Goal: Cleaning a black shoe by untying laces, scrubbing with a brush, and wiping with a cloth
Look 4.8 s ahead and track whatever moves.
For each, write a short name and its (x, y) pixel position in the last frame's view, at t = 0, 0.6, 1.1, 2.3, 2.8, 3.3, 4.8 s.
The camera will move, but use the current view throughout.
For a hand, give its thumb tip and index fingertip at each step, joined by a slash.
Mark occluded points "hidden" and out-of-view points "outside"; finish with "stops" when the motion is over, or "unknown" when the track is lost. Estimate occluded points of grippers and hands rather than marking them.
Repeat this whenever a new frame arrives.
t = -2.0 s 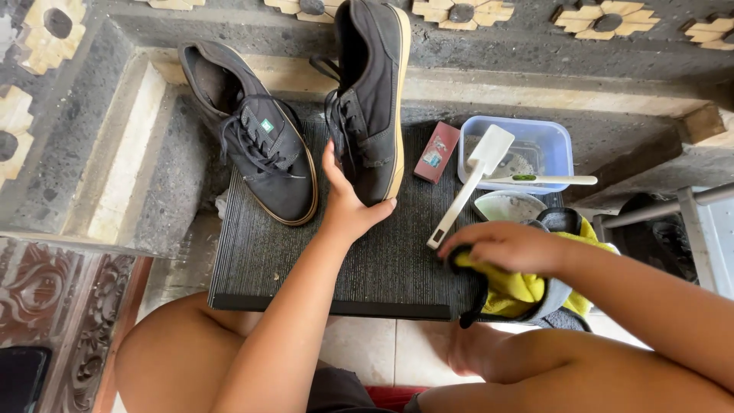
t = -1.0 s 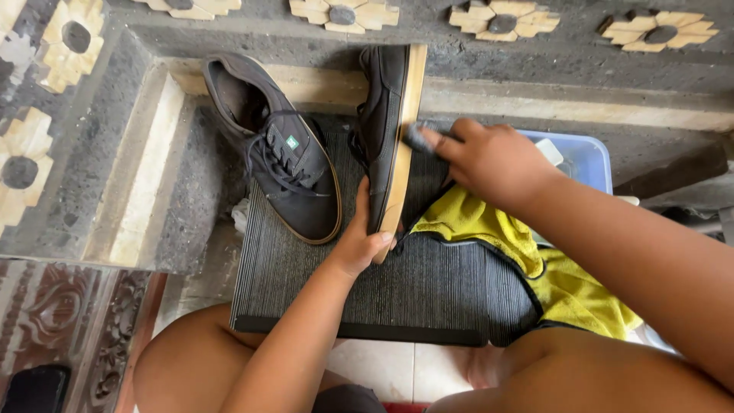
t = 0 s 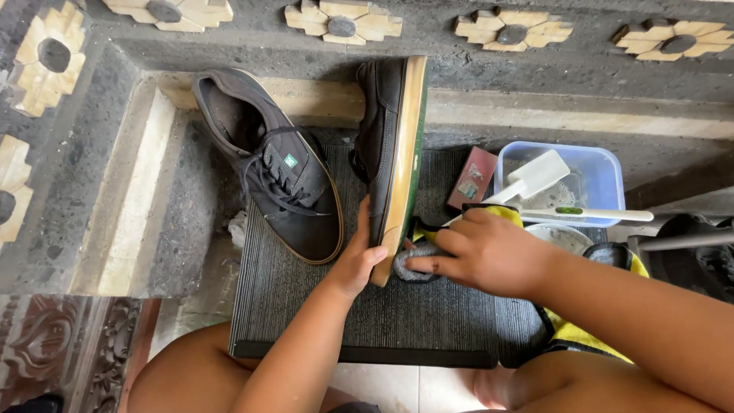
black sneaker with tan and green sole: (390, 161) (402, 165) (437, 175) (472, 211) (487, 291) (461, 248) (427, 255)
yellow and grey cloth: (470, 224) (449, 224) (509, 220) (521, 244) (532, 288) (499, 305) (457, 318)
left hand: (389, 252)/(387, 195) (392, 278)/(388, 204) (403, 289)/(404, 213) (442, 191)/(457, 145) (472, 237)/(495, 214) (428, 186)/(485, 187) (379, 292)/(333, 259)
right hand: (442, 259)/(413, 256) (461, 245)/(432, 229) (517, 175)/(518, 142) (534, 208)/(519, 204) (554, 245)/(547, 230) (505, 257)/(507, 254) (463, 329)/(409, 307)

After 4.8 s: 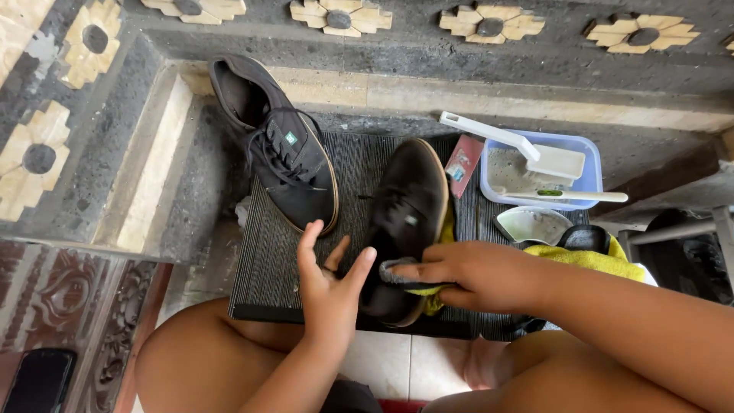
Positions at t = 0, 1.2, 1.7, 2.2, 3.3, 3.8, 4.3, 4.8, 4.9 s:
black sneaker with tan and green sole: (407, 224) (405, 217) (415, 217) (417, 207) (435, 197) (443, 206) (420, 207) (406, 215) (411, 211)
yellow and grey cloth: (434, 281) (463, 246) (457, 254) (457, 263) (473, 236) (467, 264) (461, 250) (467, 235) (468, 242)
left hand: (362, 255)/(323, 226) (419, 191)/(413, 144) (414, 174)/(418, 162) (416, 177)/(419, 164) (421, 240)/(419, 192) (421, 247)/(425, 191) (419, 215)/(405, 164) (436, 177)/(408, 137) (440, 175)/(417, 139)
right hand: (439, 292)/(390, 271) (478, 232)/(454, 193) (479, 239)/(451, 206) (468, 237)/(426, 221) (466, 191)/(467, 159) (457, 235)/(457, 195) (476, 230)/(468, 186) (469, 209)/(465, 190) (466, 221)/(467, 202)

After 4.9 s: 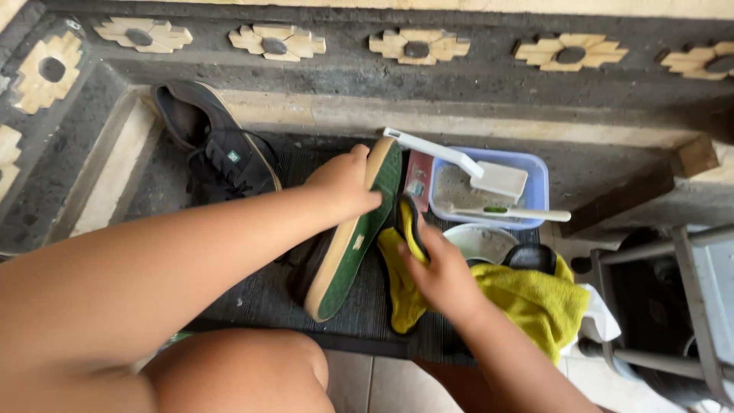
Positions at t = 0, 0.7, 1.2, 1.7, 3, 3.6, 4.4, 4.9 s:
black sneaker with tan and green sole: (351, 232) (410, 238) (383, 236) (347, 232) (359, 192) (389, 194) (352, 187) (380, 180)
yellow and grey cloth: (404, 266) (451, 261) (420, 290) (411, 283) (406, 277) (401, 289) (391, 287) (398, 282)
left hand: (378, 199)/(364, 163) (412, 258)/(401, 209) (388, 257)/(375, 195) (346, 215)/(338, 179) (348, 125)/(360, 120) (398, 158)/(387, 122) (348, 155)/(338, 113) (374, 149)/(367, 105)
right hand: (401, 245)/(407, 227) (471, 251)/(448, 208) (431, 258)/(420, 209) (411, 252)/(402, 245) (410, 263)/(413, 243) (398, 260)/(403, 264) (380, 272)/(391, 232) (401, 253)/(402, 264)

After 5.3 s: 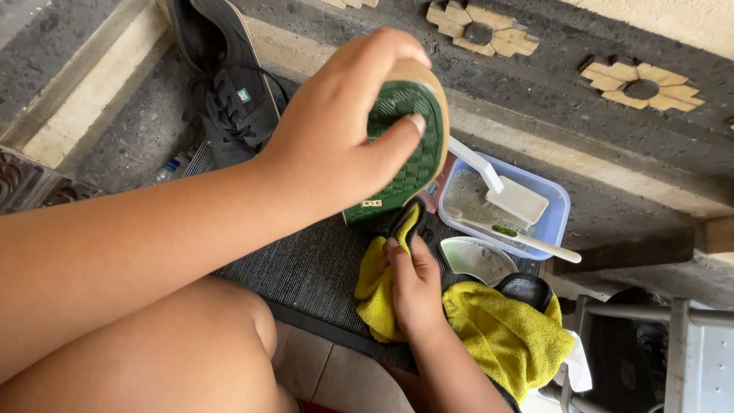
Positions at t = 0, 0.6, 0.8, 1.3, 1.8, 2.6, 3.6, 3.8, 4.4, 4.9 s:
black sneaker with tan and green sole: (407, 155) (385, 153) (420, 152) (403, 164) (383, 167) (382, 191) (364, 176) (354, 182) (353, 198) (363, 182)
yellow and grey cloth: (381, 278) (385, 283) (395, 266) (399, 287) (412, 301) (416, 293) (390, 275) (377, 273) (393, 273) (387, 285)
left hand: (410, 117)/(418, 70) (400, 100)/(401, 52) (429, 129)/(452, 73) (428, 137)/(443, 87) (415, 120)/(434, 75) (416, 160)/(408, 125) (392, 78)/(432, 95) (379, 84)/(430, 117) (414, 127)/(416, 118) (373, 89)/(400, 82)
right hand: (396, 245)/(391, 262) (406, 235)/(401, 240) (435, 225)/(453, 203) (394, 256)/(373, 222) (414, 263)/(394, 229) (398, 275)/(386, 243) (391, 193)/(420, 191) (398, 175)/(425, 169) (430, 170)/(443, 152) (408, 237)/(432, 222)

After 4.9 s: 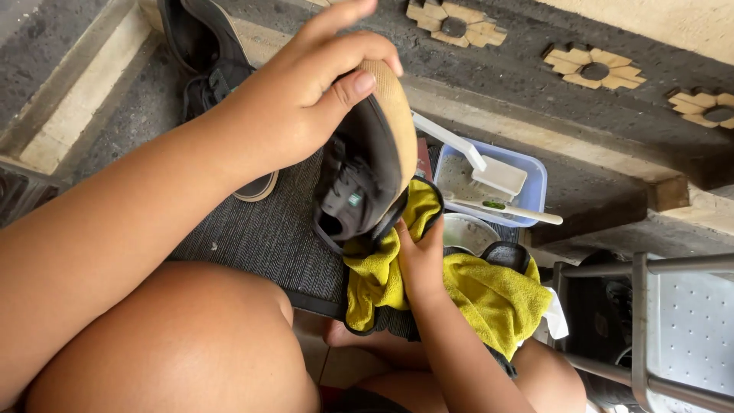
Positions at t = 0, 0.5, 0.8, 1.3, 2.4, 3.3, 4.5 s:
black sneaker with tan and green sole: (367, 161) (366, 182) (358, 225) (336, 209) (357, 196) hidden hidden
yellow and grey cloth: (384, 264) (398, 246) (394, 249) (390, 210) (373, 227) (370, 245) (361, 221)
left hand: (372, 77)/(393, 71) (417, 123)/(418, 108) (446, 192)/(457, 123) (433, 92)/(444, 109) (430, 79)/(465, 96) (350, 9)/(401, 7) (432, 91)/(421, 104)
right hand: (400, 217)/(420, 203) (413, 167)/(434, 173) (446, 131)/(453, 158) (428, 168)/(450, 133) (408, 152)/(432, 107) (393, 105)/(396, 103) (413, 85)/(420, 70)

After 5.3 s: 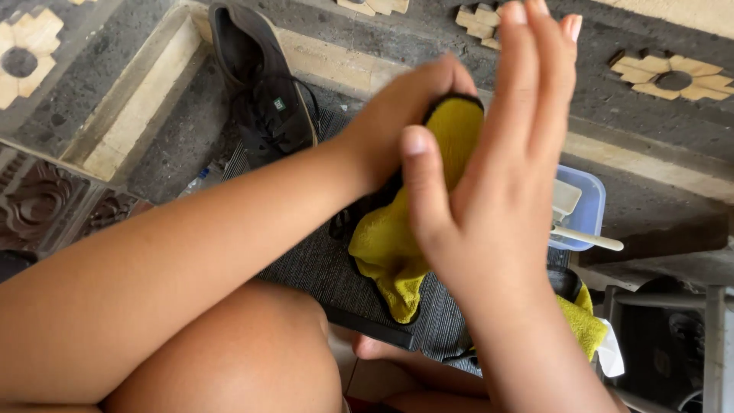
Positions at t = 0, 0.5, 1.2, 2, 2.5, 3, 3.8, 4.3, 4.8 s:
black sneaker with tan and green sole: (378, 197) (376, 238) (389, 209) (385, 195) (396, 203) (399, 198) (386, 190) (402, 148) (379, 165)
yellow and grey cloth: (401, 224) (402, 270) (416, 242) (429, 171) (447, 176) (443, 194) (396, 233) (399, 240) (389, 257)
left hand: (455, 78)/(471, 113) (475, 122)/(466, 128) (432, 63)/(419, 103) (391, 48)/(399, 93) (416, 61)/(406, 98) (418, 77)/(418, 110) (393, 87)/(394, 116) (356, 63)/(386, 65) (359, 47)/(403, 86)
right hand: (428, 130)/(523, 23) (401, 95)/(479, 4) (443, 146)/(477, 95) (408, 224)/(461, 199) (411, 239)/(465, 204) (462, 219)/(510, 175) (406, 161)/(429, 115) (415, 206)/(471, 175) (376, 251)/(406, 216)

